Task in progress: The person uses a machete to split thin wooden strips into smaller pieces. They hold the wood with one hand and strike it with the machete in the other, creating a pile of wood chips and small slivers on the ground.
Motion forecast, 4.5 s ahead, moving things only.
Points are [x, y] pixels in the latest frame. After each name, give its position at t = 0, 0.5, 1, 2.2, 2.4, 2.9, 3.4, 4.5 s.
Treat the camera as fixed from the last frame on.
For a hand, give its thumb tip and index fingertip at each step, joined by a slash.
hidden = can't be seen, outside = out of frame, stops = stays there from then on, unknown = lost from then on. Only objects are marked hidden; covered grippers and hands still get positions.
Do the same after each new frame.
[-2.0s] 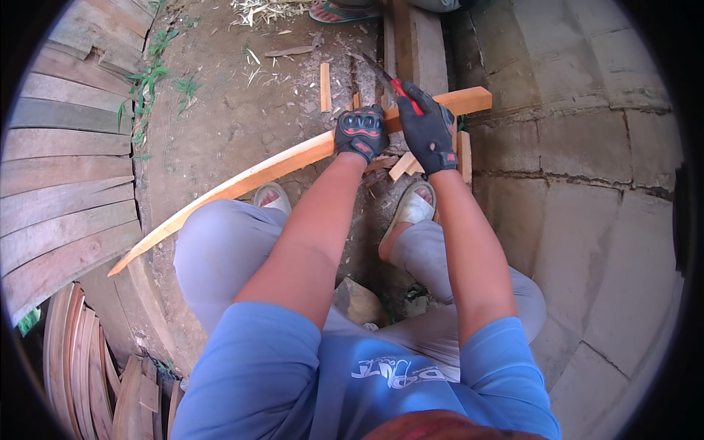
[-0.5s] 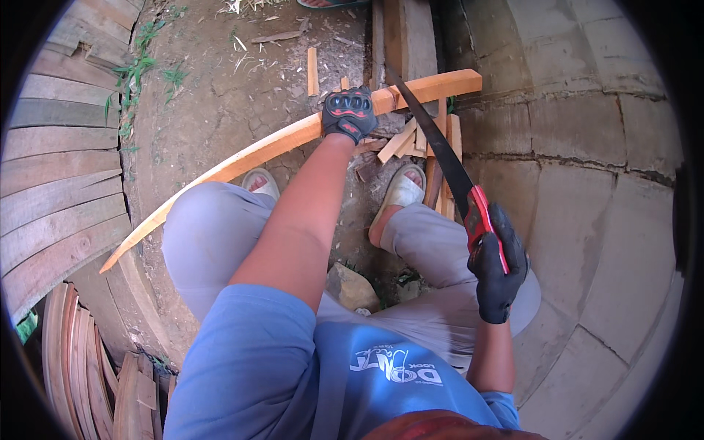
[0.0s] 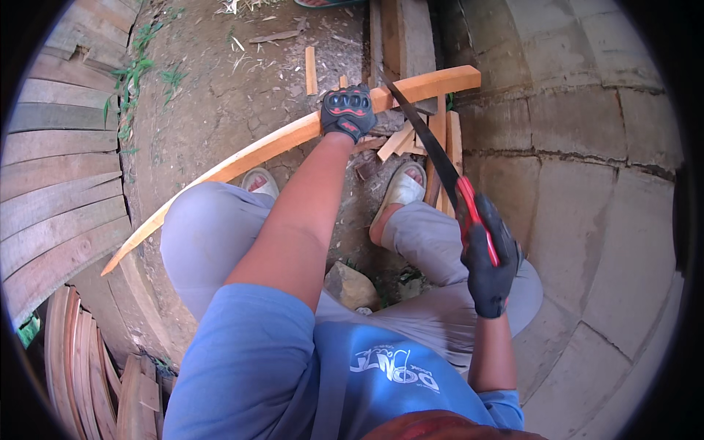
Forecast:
hand saw with red handle: [442, 167] [377, 60] [427, 137] [399, 86] [446, 173] [405, 100] [371, 55] [434, 121]
right hand: [474, 221]/[477, 198] [392, 75]/[394, 63] [453, 187]/[454, 164] [429, 119]/[431, 101] [475, 236]/[476, 215] [434, 129]/[434, 110] [383, 70]/[386, 59] [479, 150]/[478, 129]

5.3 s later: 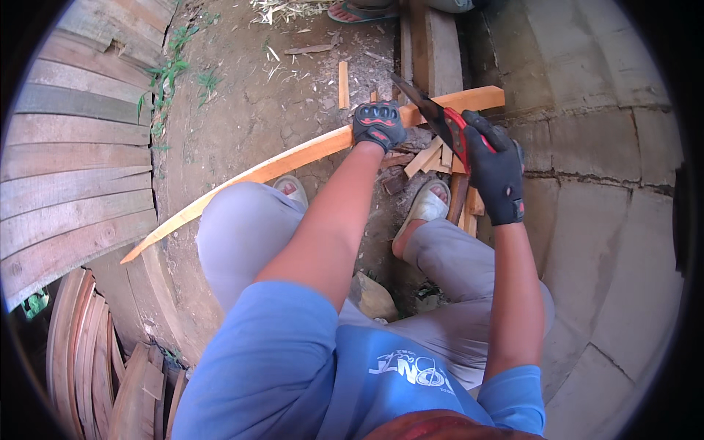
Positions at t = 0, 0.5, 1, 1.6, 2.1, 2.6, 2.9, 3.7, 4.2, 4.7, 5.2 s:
hand saw with red handle: [439, 119] [430, 109] [426, 116] [436, 122] [477, 193] [412, 80] [429, 107] [413, 75] [474, 198] [412, 77] [473, 197]
left hand: [395, 124]/[391, 114] [393, 129]/[387, 124] [400, 141]/[391, 128] [404, 121]/[402, 117] [415, 131]/[404, 116] [417, 126]/[409, 121] [409, 123]/[407, 120] [413, 127]/[411, 120] [410, 125]/[407, 121] [417, 130]/[412, 126] [410, 127]/[405, 118]
right hand: [468, 133]/[467, 120] [457, 142]/[457, 126] [447, 154]/[448, 136] [457, 163]/[458, 144] [503, 255]/[507, 233] [425, 99]/[428, 87] [455, 139]/[454, 122] [424, 90]/[427, 80] [494, 254]/[499, 230] [428, 97]/[429, 85] [489, 252]/[496, 228]

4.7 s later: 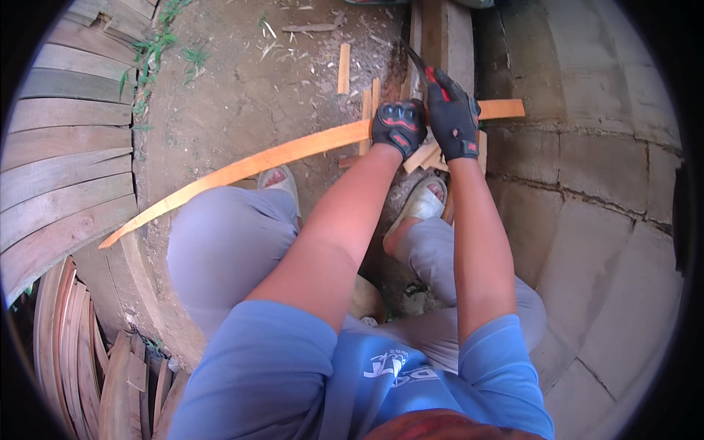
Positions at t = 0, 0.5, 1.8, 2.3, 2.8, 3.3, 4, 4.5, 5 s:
hand saw with red handle: [425, 69] [479, 204] [470, 181] [430, 88] [480, 211] [424, 72] [448, 131] [433, 90] [427, 84]
left hand: [421, 125]/[416, 120] [414, 121]/[409, 111] [415, 121]/[410, 114] [420, 127]/[410, 114] [417, 127]/[408, 114] [420, 126]/[409, 114] [419, 131]/[406, 115] stops
right hand: [440, 93]/[442, 80] [494, 266]/[502, 241] [495, 237]/[498, 213] [456, 133]/[457, 113] [498, 269]/[504, 243] [444, 101]/[446, 89] [463, 179]/[467, 153] [460, 119]/[460, 106] [452, 120]/[451, 102]

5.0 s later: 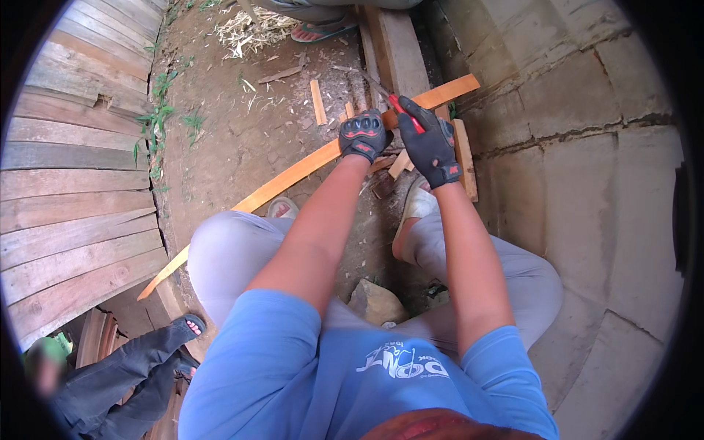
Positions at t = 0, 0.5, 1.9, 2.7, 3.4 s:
hand saw with red handle: [384, 92] [394, 107] [412, 129] [388, 93] [379, 104]
right hand: [405, 116]/[402, 101] [428, 153]/[431, 136] [437, 165]/[442, 141] [401, 110]/[406, 95] [475, 179]/[470, 154]

